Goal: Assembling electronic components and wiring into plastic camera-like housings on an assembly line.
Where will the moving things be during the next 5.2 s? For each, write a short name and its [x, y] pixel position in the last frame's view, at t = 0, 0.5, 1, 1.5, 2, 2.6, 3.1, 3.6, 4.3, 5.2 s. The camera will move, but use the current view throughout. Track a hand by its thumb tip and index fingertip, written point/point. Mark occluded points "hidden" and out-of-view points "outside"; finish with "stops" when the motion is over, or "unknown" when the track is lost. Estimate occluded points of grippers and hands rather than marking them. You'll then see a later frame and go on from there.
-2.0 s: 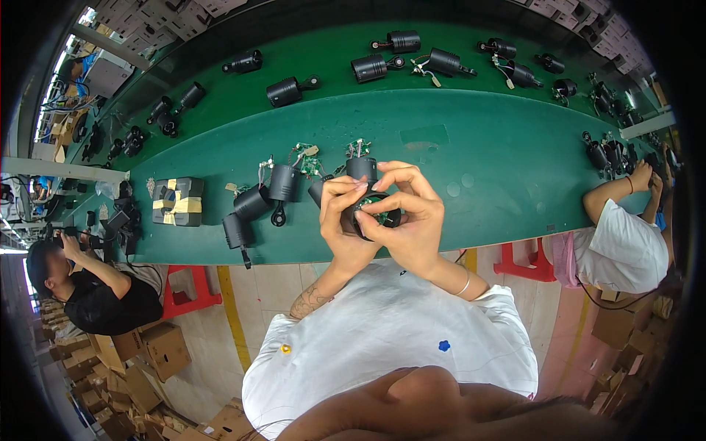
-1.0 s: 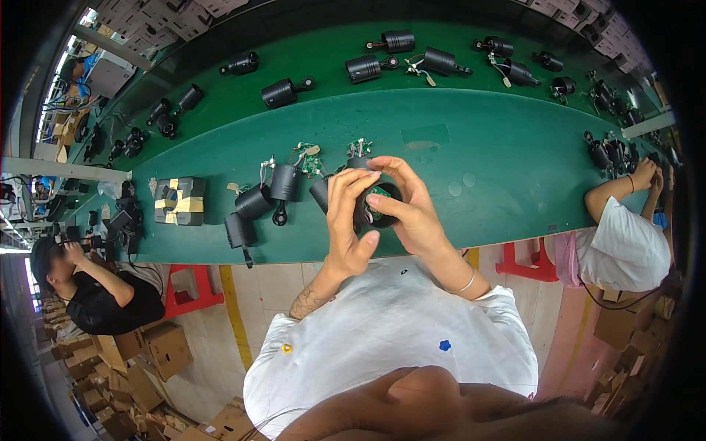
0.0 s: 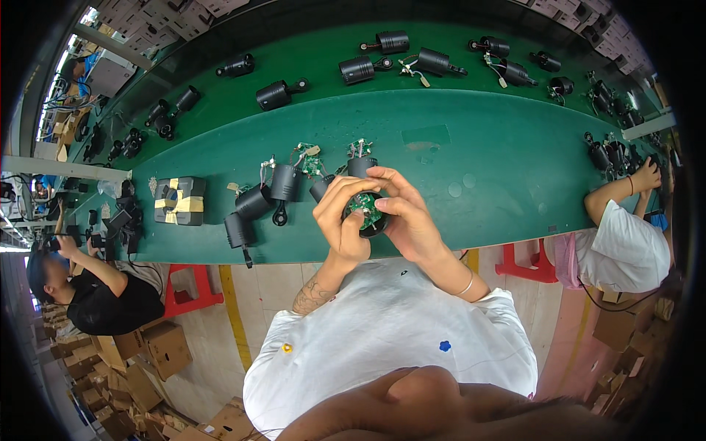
black cylindrical housing with circuit board: [366, 213] [374, 211] [420, 200] [515, 82] [449, 80] stops
black cylindrical housing with circuit board: [432, 62] [432, 62] [432, 62] [432, 62] [429, 61] [362, 189] [396, 260] [389, 252] [370, 271] [392, 247]
left hand: [366, 217]/[379, 186] [372, 218]/[382, 184] [404, 203]/[398, 161] [383, 211]/[363, 175] [368, 220]/[355, 189] [342, 178]/[367, 158] [382, 280]/[420, 244] [386, 287]/[407, 240] [355, 305]/[392, 256] [400, 271]/[392, 209]
right hand: [377, 204]/[368, 171] [376, 203]/[376, 170] [397, 187]/[404, 155] [474, 73]/[488, 59] [454, 72]/[458, 69] [425, 202]/[417, 194] [410, 192]/[395, 186] [417, 199]/[416, 185] [427, 229]/[421, 181] [421, 211]/[424, 198]

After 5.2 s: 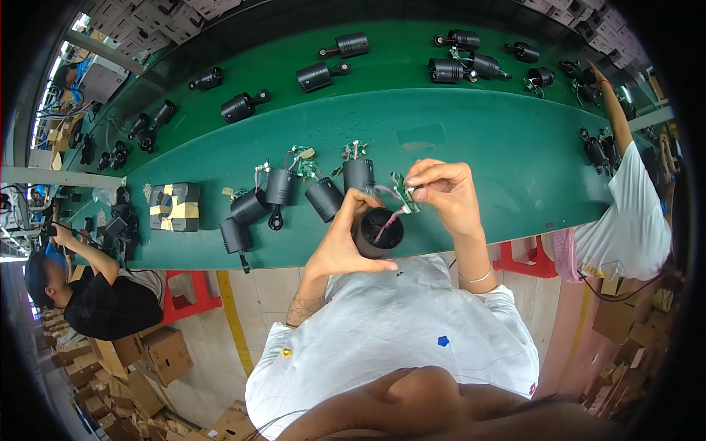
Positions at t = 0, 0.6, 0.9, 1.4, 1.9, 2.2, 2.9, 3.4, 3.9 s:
black cylindrical housing with circuit board: [377, 233] [383, 253] [388, 246] [379, 229] [377, 224] [379, 224] [375, 226] [372, 218] [374, 218]
left hand: [391, 259]/[380, 199] [380, 283]/[405, 211] [397, 276]/[404, 219] [395, 256]/[394, 211] [400, 236]/[390, 189] [406, 239]/[390, 184] [398, 230]/[359, 165] [396, 224]/[359, 162] [396, 234]/[387, 195]
right hand: [406, 199]/[408, 186] [398, 224]/[399, 214] [398, 228]/[399, 218] [393, 225]/[390, 220] [389, 234]/[380, 232] [394, 229]/[386, 227] [389, 235]/[378, 234] [385, 231]/[374, 230] [396, 242]/[394, 241]

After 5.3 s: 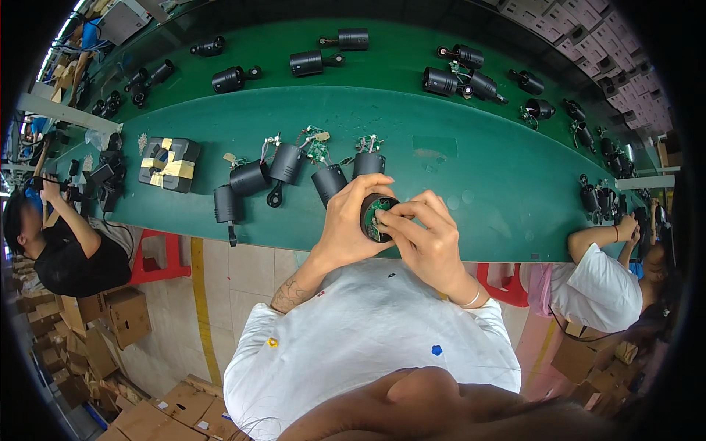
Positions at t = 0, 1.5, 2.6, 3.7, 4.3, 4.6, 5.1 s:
black cylindrical housing with circuit board: [379, 217] [379, 220] [372, 204] [375, 206] [367, 202] [369, 205] [371, 209]
left hand: [393, 230]/[389, 180] [392, 232]/[383, 150] [391, 207]/[368, 154] [392, 209]/[372, 173] [387, 204]/[365, 180] stops
right hand: [393, 225]/[382, 220] [376, 228]/[368, 194] [383, 217]/[386, 208] [379, 208]/[379, 202] [372, 204]/[372, 200] [361, 209]/[364, 202] [365, 208]/[368, 193]

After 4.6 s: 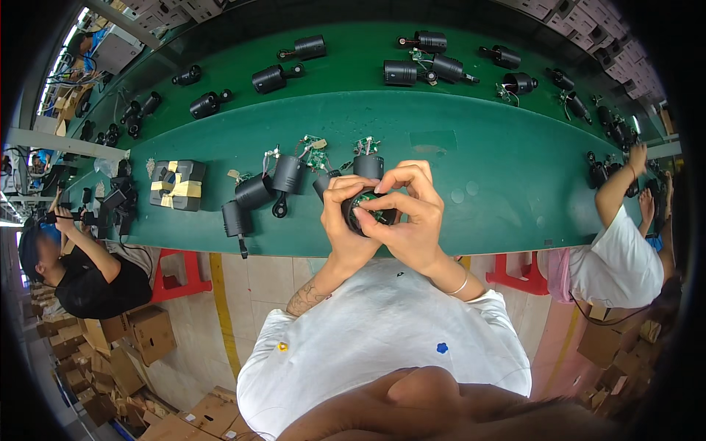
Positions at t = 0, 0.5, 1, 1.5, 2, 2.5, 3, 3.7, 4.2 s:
black cylindrical housing with circuit board: [368, 212] [373, 215] [378, 214] [379, 216] [375, 217] [372, 221] [371, 215] [379, 173] [274, 304]
left hand: [390, 208]/[360, 188] [389, 204]/[361, 192] [390, 205]/[367, 192] [375, 221]/[379, 190] [364, 221]/[378, 193] [369, 226]/[382, 198] [372, 218]/[383, 196] [399, 216]/[384, 176] [395, 199]/[385, 165]
right hand: [361, 216]/[362, 209] [366, 215]/[366, 199] [364, 217]/[375, 173] [367, 212]/[366, 169] [365, 211]/[366, 174] [369, 214]/[384, 178] [372, 208]/[390, 180] [395, 185]/[450, 170] [407, 169]/[445, 171]

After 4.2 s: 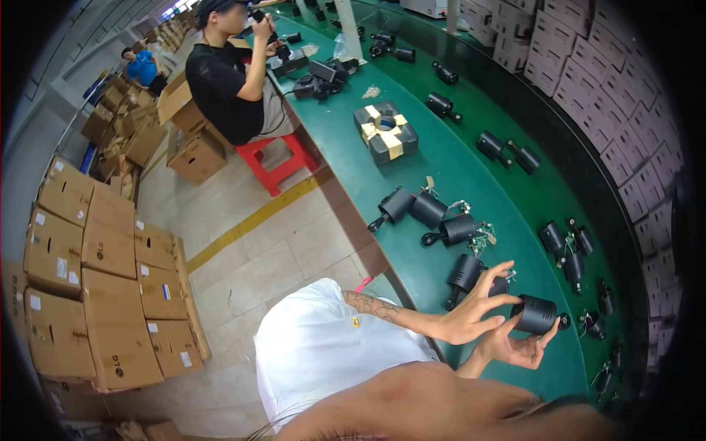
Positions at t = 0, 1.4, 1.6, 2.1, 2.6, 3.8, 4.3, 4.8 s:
black cylindrical housing with circuit board: [535, 315] [530, 308] [528, 311] [566, 315] [599, 359] [607, 367] stops
black cylindrical housing with wires: [593, 324] [593, 324] [593, 324] [593, 324] [593, 324] [562, 310] [536, 316] [536, 316]
left hand: [501, 321]/[516, 299] [496, 310]/[514, 299] [487, 318]/[510, 305] [500, 281]/[540, 255] [526, 229]/[599, 238] [566, 244]/[613, 252] [611, 265]/[636, 281] [634, 351]/[639, 365]
right hand: [519, 314]/[536, 338] [516, 304]/[529, 329] [510, 306]/[524, 336] [550, 313]/[568, 333] [599, 354]/[609, 362] [554, 320]/[586, 303] [573, 289]/[588, 283] [575, 284]/[579, 283]

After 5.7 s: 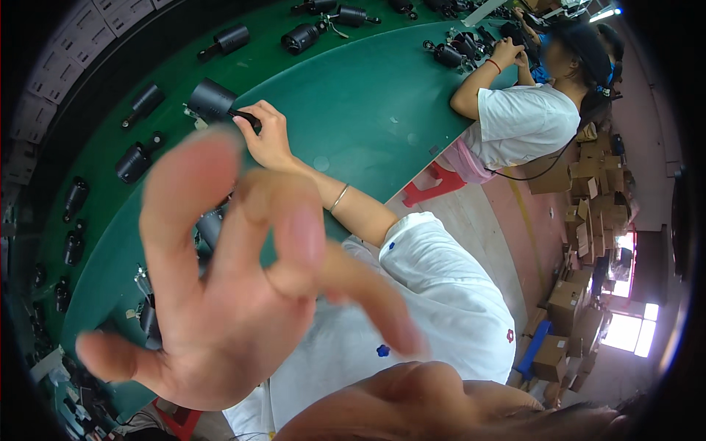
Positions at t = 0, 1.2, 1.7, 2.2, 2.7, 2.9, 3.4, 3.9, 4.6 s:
black cylindrical housing with wires: [211, 101] hidden [230, 88] [231, 86] [231, 84] [232, 85] [232, 88] [235, 214] [270, 278]
left hand: [81, 269]/[222, 85] [206, 92]/[209, 66] [175, 87]/[155, 94] [169, 129]/[102, 125] [139, 186]/[41, 173] [173, 276]/[22, 212] [239, 216]/[112, 182] [249, 226]/[214, 189] [297, 295]/[277, 243]
right hand: [241, 118]/[241, 113] [250, 118]/[250, 113] [254, 109]/[253, 106] [256, 109]/[256, 104] [256, 106]/[255, 103] [256, 106]/[255, 104] [258, 111]/[256, 107] [268, 226]/[269, 216] [298, 204]/[283, 194]

